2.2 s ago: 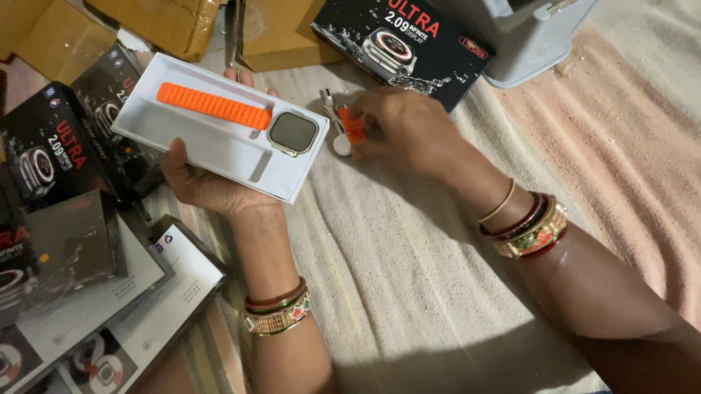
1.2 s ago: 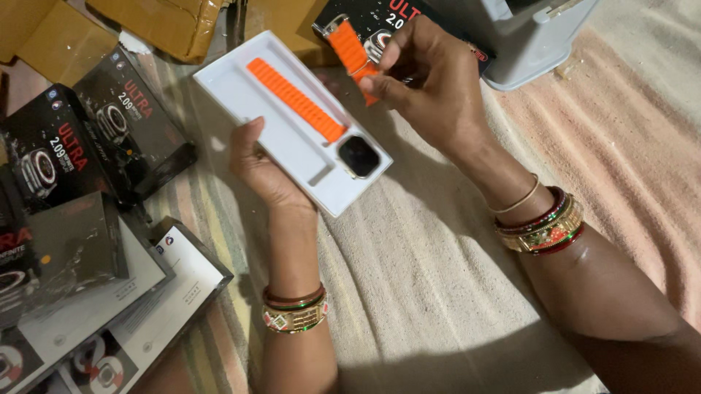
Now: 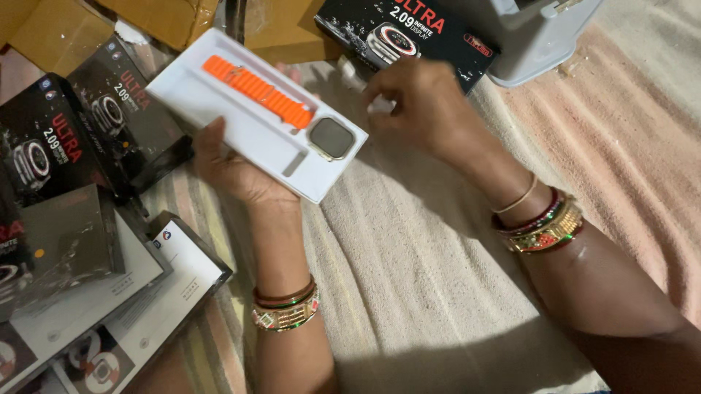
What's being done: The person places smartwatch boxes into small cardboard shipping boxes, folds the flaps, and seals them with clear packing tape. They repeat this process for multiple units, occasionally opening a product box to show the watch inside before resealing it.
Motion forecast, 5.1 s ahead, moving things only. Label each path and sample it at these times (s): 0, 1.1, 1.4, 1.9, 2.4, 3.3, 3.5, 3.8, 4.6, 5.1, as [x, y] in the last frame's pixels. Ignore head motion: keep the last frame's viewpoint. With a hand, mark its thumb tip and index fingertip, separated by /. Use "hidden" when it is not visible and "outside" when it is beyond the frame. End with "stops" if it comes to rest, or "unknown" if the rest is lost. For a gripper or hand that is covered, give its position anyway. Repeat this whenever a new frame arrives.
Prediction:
white box tray with smartwatch: [257, 115] [279, 110] [262, 130] hidden hidden hidden hidden hidden hidden hidden
orange watch strap with buckle: [266, 95] [290, 89] hidden hidden hidden hidden hidden hidden hidden hidden
white charging cable: [367, 93] [286, 131] hidden hidden hidden hidden hidden hidden hidden hidden
black Ultra smartwatch box (lid): [407, 38] [386, 36] [288, 93] [281, 97] [296, 103] outside outside outside outside outside
small brown cardboard shipping box: [285, 30] [285, 30] [285, 30] [285, 30] [285, 30] [285, 30] [285, 30] outside [675, 44] [658, 91]
left hand: [221, 124]/[230, 60] [223, 107]/[259, 55] [221, 103]/[243, 62] [220, 105]/[243, 67] [253, 80]/[283, 58] [279, 70]/[282, 66] [257, 16]/[274, 33] outside [348, 17]/outside outside
right hand: [370, 112]/[366, 98] [380, 86]/[410, 5] [329, 162]/[338, 72] [314, 175]/[322, 78] [319, 147]/[331, 69] outside outside outside outside outside

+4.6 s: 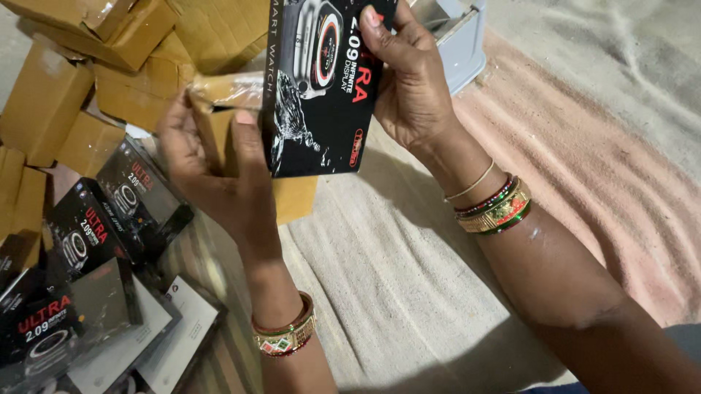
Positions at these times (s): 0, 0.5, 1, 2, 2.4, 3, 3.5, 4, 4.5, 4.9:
black Ultra smartwatch box (lid): [326, 71] [352, 44] [297, 128] [297, 109] [306, 96] [327, 80] [345, 73] [302, 89] [254, 152] [246, 156]
small brown cardboard shipping box: [263, 164] [266, 188] [216, 224] [251, 230] [262, 219] [257, 204] [273, 201] [260, 203] [238, 207] [242, 211]
left hand: [243, 120]/[213, 105] [233, 112]/[206, 97] [267, 109]/[246, 93] [211, 107]/[215, 105] [220, 123]/[233, 109] [212, 133]/[230, 129] [249, 135]/[256, 104] [216, 150]/[227, 111] [183, 134]/[197, 112] [197, 140]/[201, 125]
right hand: [371, 12]/[361, 2] outside [336, 70]/[305, 69] [355, 61]/[321, 64] [359, 54]/[330, 55] [387, 46]/[355, 45] [410, 24]/[376, 27] [348, 55]/[352, 38] [292, 132]/[293, 68] [277, 185]/[281, 154]

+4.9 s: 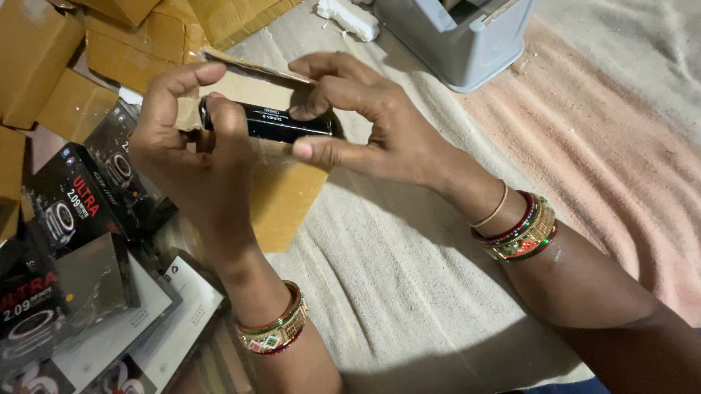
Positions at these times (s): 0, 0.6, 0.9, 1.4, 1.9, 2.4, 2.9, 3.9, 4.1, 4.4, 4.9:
black Ultra smartwatch box (lid): [268, 121] [259, 108] [254, 112] [251, 115] [329, 77] [310, 91] [301, 78] hidden hidden hidden hidden
small brown cardboard shipping box: [279, 186] [266, 175] [258, 178] [252, 180] [337, 143] [325, 147] [331, 141] [317, 138] [316, 133] [311, 141] [306, 140]
left hand: [211, 97]/[217, 79] [191, 91]/[167, 72] [181, 76]/[160, 87] [165, 87]/[175, 90] [243, 97]/[253, 77] [263, 93]/[257, 100] [269, 78]/[273, 86] [254, 86]/[230, 65] [252, 76]/[236, 64] [256, 90]/[234, 79] [239, 103]/[226, 86]
right hand: [303, 159]/[308, 123] [299, 142]/[283, 101] [316, 100]/[279, 76] [315, 112]/[312, 102] [413, 26]/[446, 4] [368, 90]/[392, 40] [333, 79]/[348, 52] [341, 61]/[341, 24] [340, 40]/[342, 11] [323, 66]/[328, 43] [378, 60]/outside

